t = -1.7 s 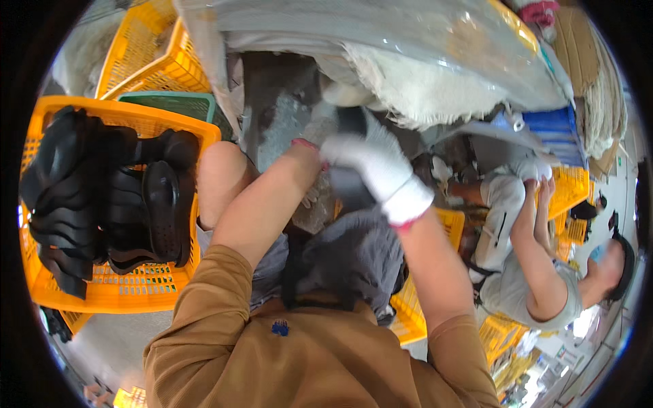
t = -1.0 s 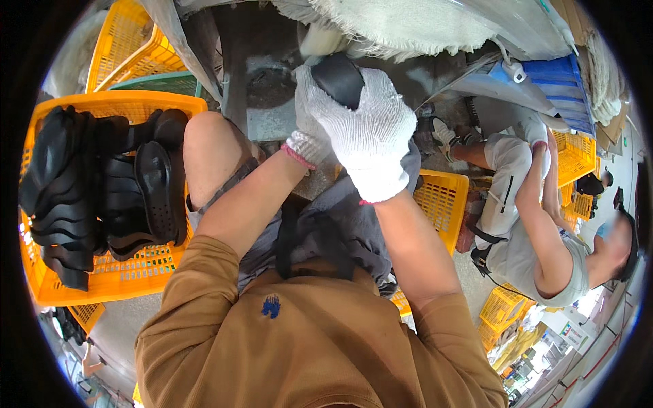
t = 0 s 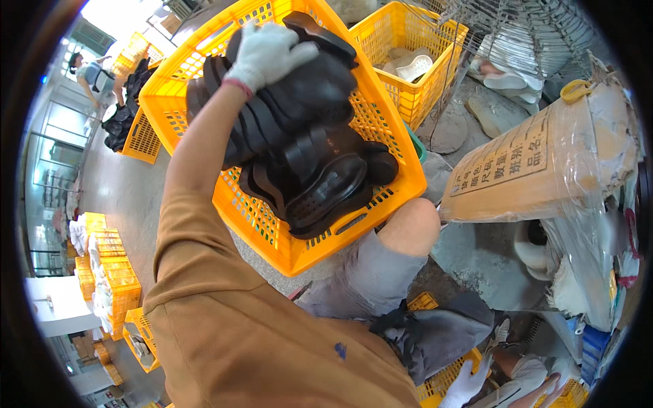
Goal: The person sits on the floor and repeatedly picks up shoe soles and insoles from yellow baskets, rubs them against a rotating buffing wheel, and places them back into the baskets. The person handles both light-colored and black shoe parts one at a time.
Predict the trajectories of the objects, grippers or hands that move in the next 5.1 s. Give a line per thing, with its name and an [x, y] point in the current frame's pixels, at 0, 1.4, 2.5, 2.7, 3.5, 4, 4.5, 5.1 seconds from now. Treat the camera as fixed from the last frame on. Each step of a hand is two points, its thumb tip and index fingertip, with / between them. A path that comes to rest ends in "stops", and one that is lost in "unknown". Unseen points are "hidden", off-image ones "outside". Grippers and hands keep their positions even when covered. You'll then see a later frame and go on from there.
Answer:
black shoe sole: hidden [325, 228] [495, 336] [528, 302] [522, 259] [514, 301] [511, 258] [485, 293]
stack of black shoe soles: [291, 92] [353, 174] stops
left hand: [317, 58]/[292, 45] [321, 245]/[335, 188] [503, 301]/[503, 303] [533, 273]/[533, 275] [508, 238]/[499, 222] [516, 281]/[514, 282] [507, 255]/[507, 247] [504, 231]/[511, 249]
right hand: [465, 364]/[485, 356] [416, 331]/[428, 313] [469, 375]/[489, 368] [517, 329]/[529, 320] [541, 285]/[543, 283] [496, 328]/[516, 305] [501, 265]/[504, 263] [465, 305]/[497, 294]

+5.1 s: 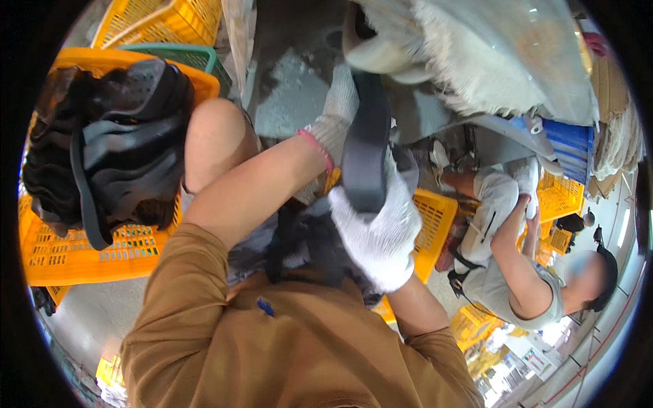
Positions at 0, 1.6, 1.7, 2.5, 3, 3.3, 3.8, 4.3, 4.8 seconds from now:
black shoe sole: [367, 141] [88, 241] [87, 237] hidden hidden hidden hidden hidden hidden
black shoe sole: hidden hidden hidden [322, 180] [392, 87] [418, 129] [385, 132] [369, 145] [369, 138]
right hand: [336, 178]/[376, 136] [149, 274]/[79, 199] [147, 279]/[89, 177] [386, 195]/[396, 158] [413, 108]/[424, 98] [419, 136]/[439, 103] [436, 91]/[438, 80] [365, 188]/[379, 157] [336, 151]/[367, 98]

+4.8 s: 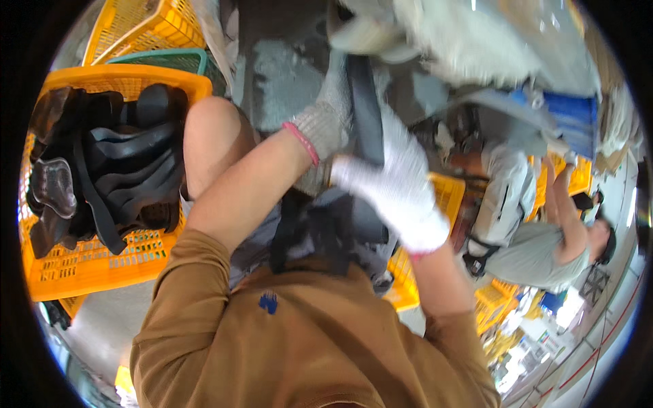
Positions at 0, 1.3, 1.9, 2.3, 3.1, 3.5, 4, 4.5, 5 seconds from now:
black shoe sole: [364, 122] [441, 170] [155, 162] [298, 205] hidden hidden hidden hidden hidden
black shoe sole: hidden hidden hidden [106, 199] [396, 70] [430, 112] [410, 129] [360, 120] [354, 112]
left hand: [339, 42]/[375, 60] [261, 111]/[261, 103] [231, 241]/[219, 207] [66, 171]/[82, 159] [383, 75]/[370, 67] [410, 81]/[406, 83] [417, 92]/[411, 88] [344, 39]/[370, 59] [339, 24]/[370, 44]
right hand: [329, 137]/[357, 81] [411, 221]/[432, 185] [223, 158]/[221, 135] [377, 202]/[373, 174] [425, 88]/[422, 78] [433, 124]/[453, 94] [440, 81]/[440, 69] [349, 171]/[361, 140] [322, 135]/[356, 71]

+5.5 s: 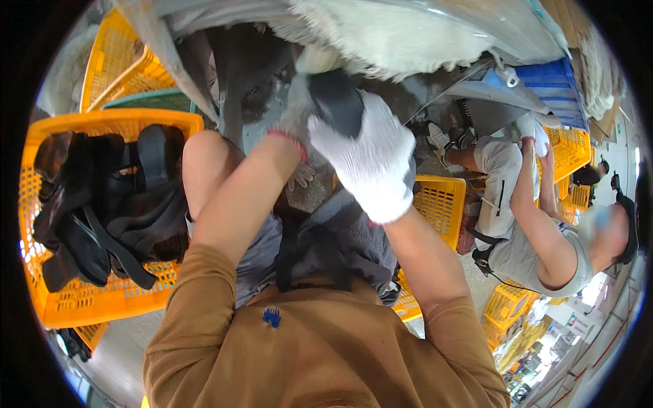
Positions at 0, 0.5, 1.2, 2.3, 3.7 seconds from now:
black shoe sole: [336, 100] [353, 131] hidden hidden hidden
black shoe sole: hidden hidden [237, 179] [405, 114] [348, 156]
left hand: [311, 61]/[341, 54] [310, 68]/[333, 69] [205, 216]/[195, 203] [378, 85]/[382, 89] [314, 66]/[344, 79]
right hand: [322, 135]/[344, 111] [314, 126]/[314, 113] [356, 213]/[337, 183] [398, 137]/[425, 90] [311, 170]/[328, 111]

